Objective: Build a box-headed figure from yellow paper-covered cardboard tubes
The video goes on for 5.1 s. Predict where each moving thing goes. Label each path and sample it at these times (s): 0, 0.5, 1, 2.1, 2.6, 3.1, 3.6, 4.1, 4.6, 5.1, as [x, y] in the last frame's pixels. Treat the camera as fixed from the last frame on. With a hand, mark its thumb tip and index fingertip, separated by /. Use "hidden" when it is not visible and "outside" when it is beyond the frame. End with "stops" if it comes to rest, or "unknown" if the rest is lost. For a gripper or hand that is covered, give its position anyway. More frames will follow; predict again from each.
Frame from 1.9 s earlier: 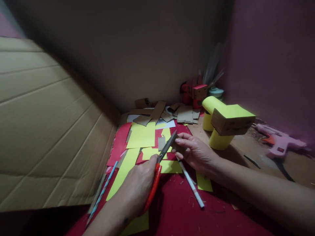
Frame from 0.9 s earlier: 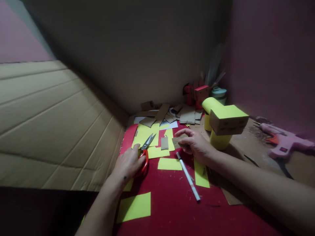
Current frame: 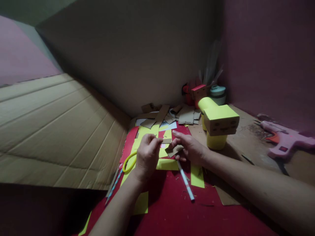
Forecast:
scissors with red and yellow handles: [133, 157] [133, 157] [133, 157] [133, 149] [156, 154] [157, 158] [157, 159] [157, 160] [143, 153] [137, 158]
small brown cardboard piece: [173, 150] [171, 154] [170, 152] [171, 141] [174, 135] [171, 139] [170, 140] [171, 141] [170, 143] [169, 157]
small brown cardboard piece: [166, 141] [166, 146] [168, 144] [172, 139] [175, 133] [171, 137] [171, 139] [171, 140] [171, 141] [169, 155]
left hand: [160, 142]/[164, 142] [159, 144]/[160, 149] [159, 145]/[162, 152] [138, 155]/[133, 147] [155, 165]/[158, 148] [157, 169]/[160, 150] [156, 169]/[160, 158] [160, 172]/[161, 165] [144, 161]/[142, 159] [165, 152]/[166, 154]
right hand: [172, 136]/[171, 147] [168, 146]/[169, 152] [169, 146]/[166, 146] [170, 141]/[169, 141] [172, 133]/[170, 132] [169, 137]/[167, 136] [168, 139]/[167, 138] [169, 139]/[168, 140] [168, 142]/[170, 140] [166, 158]/[169, 153]

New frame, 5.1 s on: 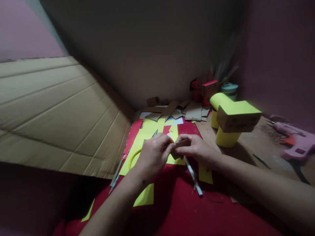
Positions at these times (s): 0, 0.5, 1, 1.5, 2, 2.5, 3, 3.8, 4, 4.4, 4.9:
small brown cardboard piece: [178, 150] [177, 143] [177, 142] [172, 136] [172, 139] [172, 139] stops
small brown cardboard piece: [178, 149] [177, 142] [177, 141] [172, 135] [172, 138] [172, 139] stops
left hand: [173, 145]/[174, 148] [170, 144]/[170, 148] [175, 147]/[173, 141] [176, 143]/[174, 143] [175, 143]/[174, 148] [175, 144]/[174, 149] [177, 145]/[177, 149] [173, 144]/[171, 149] [172, 144]/[172, 149] [175, 145]/[176, 149] [176, 145]/[176, 140]
right hand: [174, 151]/[177, 146] [179, 150]/[174, 134] [178, 146]/[175, 131] [173, 144]/[168, 141] [174, 146]/[175, 147] [174, 142]/[176, 144] [174, 141]/[175, 142] [174, 149]/[169, 133] [175, 150]/[170, 133] [175, 144]/[172, 136] [178, 146]/[174, 134]

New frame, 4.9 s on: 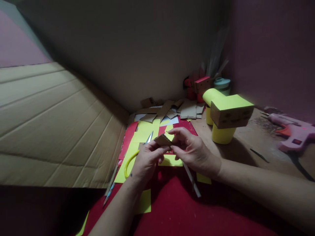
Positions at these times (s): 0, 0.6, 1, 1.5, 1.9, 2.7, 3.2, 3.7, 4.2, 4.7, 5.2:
small brown cardboard piece: [163, 141] [160, 141] [162, 142] [163, 143] [163, 143] [162, 144] [165, 146] [172, 152] [173, 142] [168, 146] [169, 153]
small brown cardboard piece: [163, 141] [160, 141] [162, 142] [163, 143] [163, 143] [162, 144] [165, 146] [172, 152] [173, 142] [168, 146] [169, 153]
left hand: [171, 147]/[171, 141] [166, 145]/[165, 140] [167, 145]/[165, 146] [167, 147]/[164, 151] [168, 147]/[165, 150] [167, 148]/[164, 151] [170, 150]/[168, 152] [180, 162]/[179, 160] [172, 145]/[174, 156] [169, 150]/[165, 159] [170, 157]/[165, 166]
right hand: [173, 147]/[167, 135] [169, 142]/[171, 143] [166, 155]/[168, 144] [165, 157]/[170, 149] [165, 156]/[171, 149] [167, 154]/[170, 150] [167, 141]/[168, 141] [170, 154]/[170, 148] [175, 138]/[176, 135] [170, 143]/[172, 138] [168, 155]/[170, 150]

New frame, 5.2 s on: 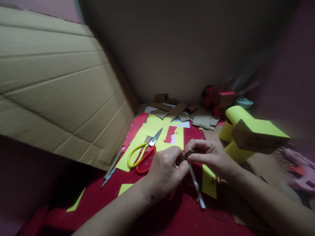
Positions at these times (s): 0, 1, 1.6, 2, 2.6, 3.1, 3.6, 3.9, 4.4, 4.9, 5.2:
scissors with red and yellow handles: [149, 144] [149, 144] [149, 144] [149, 144] [149, 144] [149, 144] [150, 145] [150, 138] [162, 163] [165, 162] [167, 162]
small brown cardboard piece: [187, 156] [188, 149] [189, 148] [187, 145] [190, 145] [189, 146] [194, 146] [195, 145] stops
small brown cardboard piece: [187, 156] [188, 149] [189, 148] [187, 145] [190, 145] [189, 146] [194, 146] [195, 145] stops
left hand: [185, 160]/[180, 167] [186, 154]/[187, 160] [187, 151]/[184, 158] [185, 150]/[185, 139] [184, 154]/[187, 140] [167, 143]/[166, 133] [141, 157]/[145, 151] [145, 156]/[146, 140] [153, 179]/[163, 151] [157, 178]/[166, 153] [160, 180]/[169, 156]
right hand: [187, 158]/[188, 154] [189, 150]/[191, 148] [187, 151]/[188, 150] [188, 146]/[190, 147] [187, 144]/[190, 147] [188, 143]/[190, 145] [194, 145]/[194, 145] [199, 144]/[196, 144] [196, 140]/[196, 139] [194, 141]/[194, 141] [193, 142]/[193, 142]

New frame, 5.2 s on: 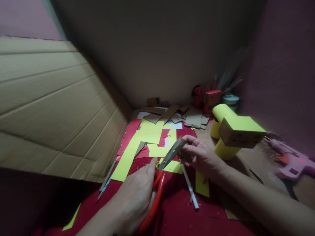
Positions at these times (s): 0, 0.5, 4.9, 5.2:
scissors with red and yellow handles: [160, 168] [160, 168] [156, 183] [157, 184]
small brown cardboard piece: [182, 147] [183, 148] [180, 157] [180, 158]
small brown cardboard piece: [182, 147] [183, 148] [180, 157] [180, 158]
left hand: [153, 186]/[161, 161] [155, 186]/[162, 163] [152, 200]/[159, 175] [155, 198]/[161, 184]
right hand: [180, 146]/[181, 146] [180, 147]/[182, 146] [181, 156]/[182, 155] [181, 158]/[182, 156]

